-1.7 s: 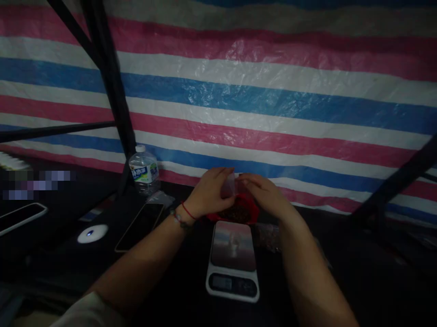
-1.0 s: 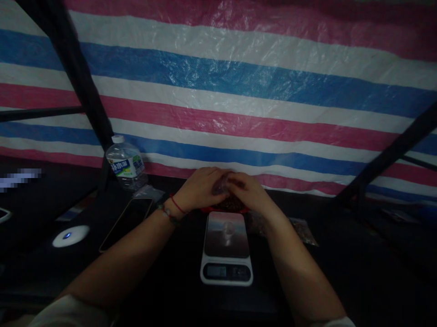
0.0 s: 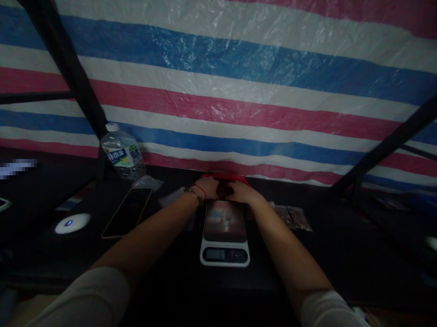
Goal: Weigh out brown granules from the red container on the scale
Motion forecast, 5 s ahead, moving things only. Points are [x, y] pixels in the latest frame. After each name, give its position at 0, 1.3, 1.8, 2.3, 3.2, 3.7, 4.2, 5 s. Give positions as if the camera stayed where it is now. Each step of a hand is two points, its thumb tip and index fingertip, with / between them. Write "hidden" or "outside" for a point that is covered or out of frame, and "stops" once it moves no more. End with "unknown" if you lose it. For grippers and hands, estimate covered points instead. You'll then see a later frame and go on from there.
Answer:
small clear plastic bag: [226, 216] [226, 214] [220, 185] [220, 185] [221, 185] [220, 183] [220, 184] hidden
left hand: [222, 195]/[218, 193] [218, 224]/[235, 210] [221, 193]/[228, 191] [222, 191]/[221, 191] [224, 192]/[224, 187] stops
right hand: [227, 199]/[224, 191] [219, 198]/[214, 193] [220, 192]/[217, 190] [228, 184]/[222, 181] [226, 186]/[221, 184] [221, 179]/[215, 176] [225, 174]/[217, 170] [222, 193]/[218, 191]

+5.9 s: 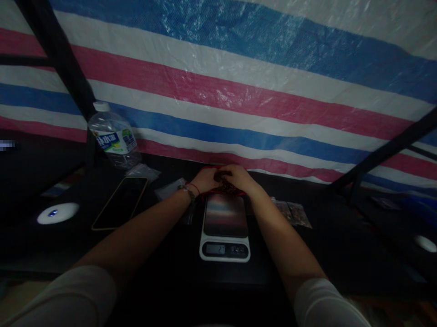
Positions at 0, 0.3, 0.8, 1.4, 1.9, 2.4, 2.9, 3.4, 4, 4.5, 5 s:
left hand: [223, 183]/[223, 181] [224, 184]/[225, 179] [223, 185]/[225, 177] [220, 182]/[225, 172] [220, 181]/[224, 170] [221, 181]/[224, 171] [222, 181]/[226, 173] [223, 182]/[228, 173] [221, 181]/[225, 172] stops
right hand: [224, 176]/[215, 172] [224, 177]/[216, 167] [224, 176]/[217, 173] [226, 174]/[222, 173] [229, 172]/[223, 169] [226, 171]/[221, 171] [225, 169]/[223, 170] [225, 170]/[222, 170] [228, 170]/[224, 170] [224, 174]/[221, 175] [229, 169]/[227, 170]

